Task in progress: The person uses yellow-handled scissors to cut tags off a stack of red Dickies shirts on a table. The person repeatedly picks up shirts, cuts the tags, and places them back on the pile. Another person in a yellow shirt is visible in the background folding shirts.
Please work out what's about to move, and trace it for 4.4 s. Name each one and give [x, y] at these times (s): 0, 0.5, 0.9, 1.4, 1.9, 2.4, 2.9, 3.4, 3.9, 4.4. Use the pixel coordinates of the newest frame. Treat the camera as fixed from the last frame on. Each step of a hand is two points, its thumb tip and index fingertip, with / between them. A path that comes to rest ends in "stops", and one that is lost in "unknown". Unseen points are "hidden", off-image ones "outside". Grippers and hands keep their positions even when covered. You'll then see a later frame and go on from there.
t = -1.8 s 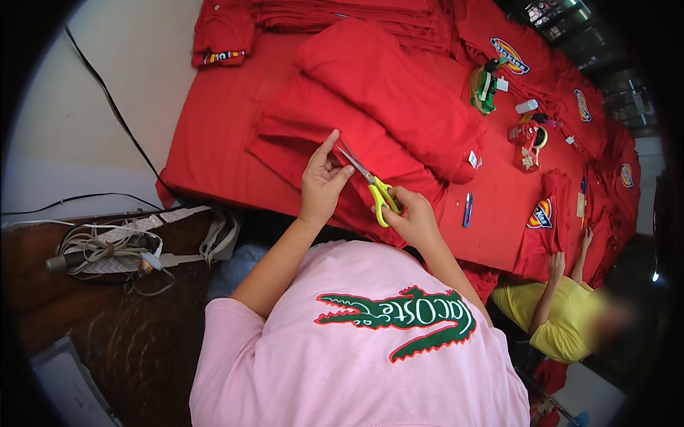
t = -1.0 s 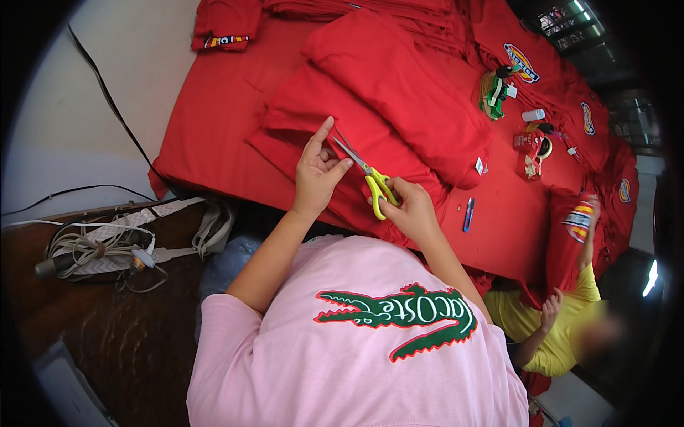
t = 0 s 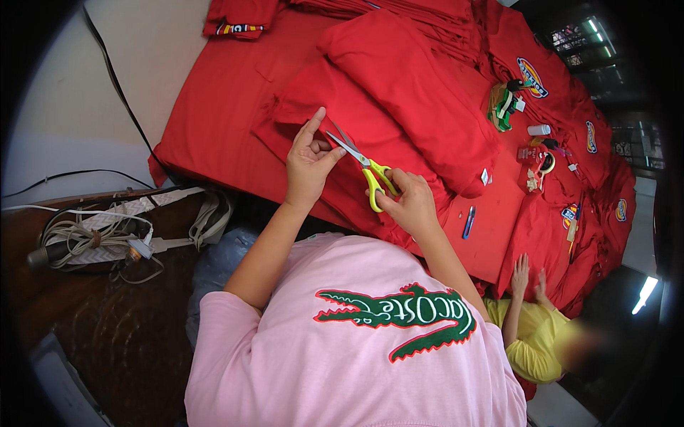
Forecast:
yellow-handled scissors: [369, 167] [370, 169] [363, 159] [358, 155] [356, 152] [351, 142] [347, 137] [345, 134] [388, 147] [381, 207]
red T-shirt: [348, 120] [350, 119] [349, 120] [348, 120] [351, 121] [351, 121] [348, 118] [350, 117] [353, 124] [354, 141]
left hand: [343, 151]/[321, 110] [340, 145]/[318, 108] [338, 145]/[318, 105] [332, 143]/[312, 103] [327, 135]/[304, 99] [323, 130]/[302, 96] [321, 125]/[298, 89] [318, 122]/[292, 85] [313, 123]/[284, 86] [265, 121]/[266, 113]
right hand: [377, 193]/[387, 178] [377, 195]/[384, 188] [371, 186]/[380, 179] [367, 182]/[375, 173] [366, 177]/[372, 173] [361, 166]/[368, 163] [359, 160]/[365, 157] [355, 157]/[365, 152] [377, 173]/[387, 169] [393, 224]/[398, 211]

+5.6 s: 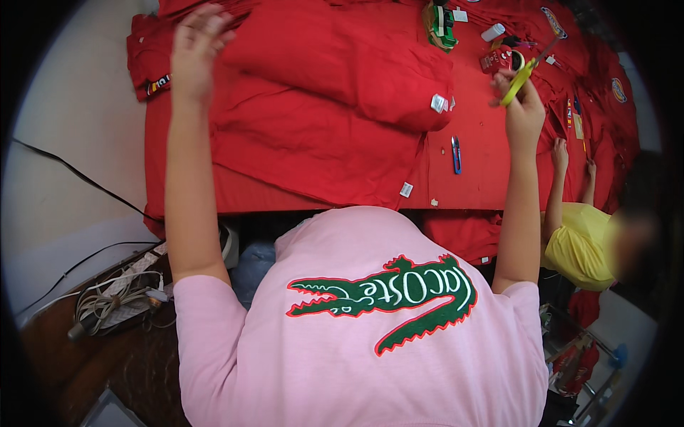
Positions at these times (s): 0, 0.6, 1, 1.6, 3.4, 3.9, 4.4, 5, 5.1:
yellow-handled scissors: [528, 70] [407, 187] [420, 197] [413, 197] [391, 198] [387, 197] [388, 198] [384, 192] [384, 190]
red T-shirt: [315, 144] [324, 156] [331, 148] [328, 137] [343, 138] [339, 137] [334, 136] [328, 144] [326, 144]
left hand: [215, 27]/[218, 18] [344, 207]/[346, 195] [328, 170]/[330, 165] [338, 156]/[328, 154] [370, 190]/[355, 146] [370, 193]/[351, 144] [361, 180]/[340, 143] [365, 188]/[339, 148] [364, 189]/[336, 149]
right hand: [495, 82]/[494, 75] [404, 208]/[410, 202] [423, 223]/[426, 213] [418, 222]/[422, 209] [397, 225]/[408, 208] [394, 226]/[404, 211] [396, 223]/[401, 212] [397, 216]/[402, 208] [394, 214]/[401, 210]

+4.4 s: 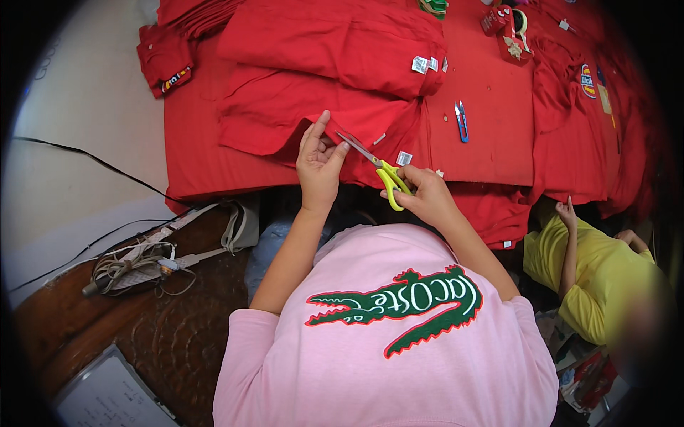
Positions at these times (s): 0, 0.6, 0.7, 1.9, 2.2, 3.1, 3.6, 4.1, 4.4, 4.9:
yellow-handled scissors: [383, 167] [380, 161] [379, 159] [415, 161] [415, 159] [415, 163] [515, 29] [439, 170] [423, 155] [405, 156]
red T-shirt: [321, 107] [319, 114] [319, 115] [326, 121] [320, 120] [318, 120] [336, 40] [340, 46] stops
red T-shirt: hidden hidden hidden hidden hidden hidden [281, 131] [321, 129] [322, 131] [329, 126]
left hand: [348, 147]/[324, 112] [352, 155]/[322, 116] [351, 156]/[320, 118] [239, 144]/[227, 137] [237, 149]/[211, 144] [223, 146]/[210, 138] [152, 50]/[133, 35] [352, 180]/[355, 172] [360, 182]/[359, 179] [317, 136]/[309, 120]
right hand: [393, 193]/[398, 181] [393, 186]/[400, 178] [391, 184]/[399, 180] [419, 182]/[423, 173] [422, 183]/[424, 174] [421, 185]/[423, 176] [478, 35]/[485, 29] [431, 187]/[435, 181] [418, 181]/[424, 176] [404, 176]/[405, 177]

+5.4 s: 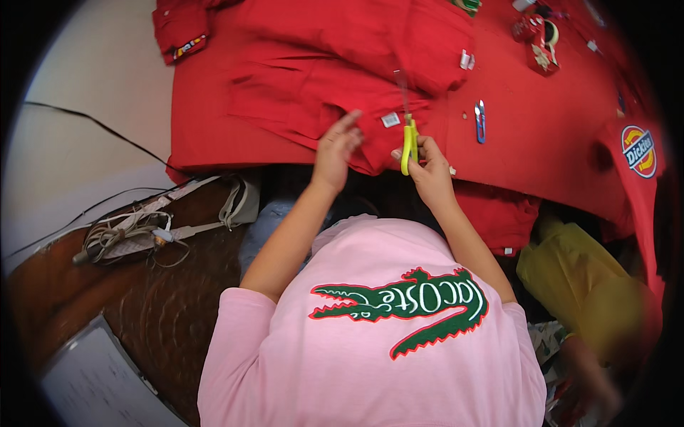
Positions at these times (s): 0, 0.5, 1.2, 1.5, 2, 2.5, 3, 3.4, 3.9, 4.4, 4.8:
yellow-handled scissors: [409, 127] [451, 131] [453, 159] [447, 130] [509, 106] [350, 153] [430, 181] [455, 174] [401, 163] [290, 104] [279, 98]
red T-shirt: [337, 107] [344, 103] [336, 102] [344, 98] [363, 31] stops
red T-shirt: hidden hidden hidden hidden [316, 106] [318, 104] [333, 108] [332, 115] [324, 107] [295, 85] [288, 77]
left hand: [357, 138]/[361, 116] [321, 112]/[324, 90] [238, 101]/[198, 89] [221, 78]/[214, 69] [254, 67]/[258, 57] [318, 153]/[323, 149] [321, 153]/[323, 157] [310, 147]/[308, 144] [260, 106]/[249, 96] [249, 105]/[232, 91] [255, 101]/[231, 82]
right hand: [399, 150]/[405, 147] [424, 154]/[437, 144] [447, 180]/[455, 176] [436, 157]/[444, 148] [488, 120]/[494, 116] [373, 166]/[375, 144] [437, 200]/[441, 192] [451, 194]/[453, 190] [413, 184]/[413, 172] [315, 123]/[322, 106] [297, 115]/[307, 100]

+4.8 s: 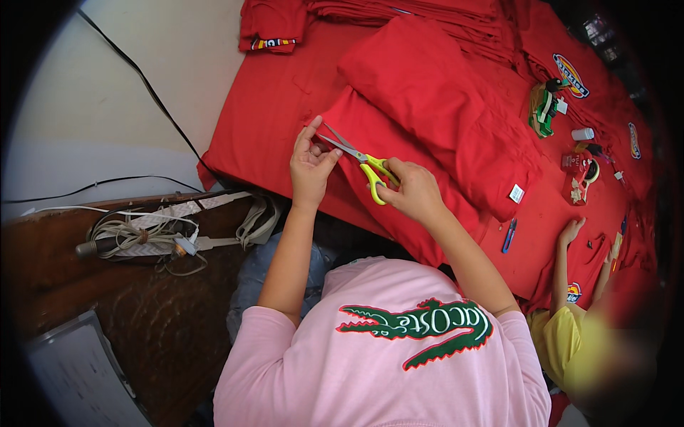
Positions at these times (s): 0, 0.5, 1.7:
right hand: [377, 187]/[389, 174] [369, 182]/[382, 170] [370, 176]/[383, 168]

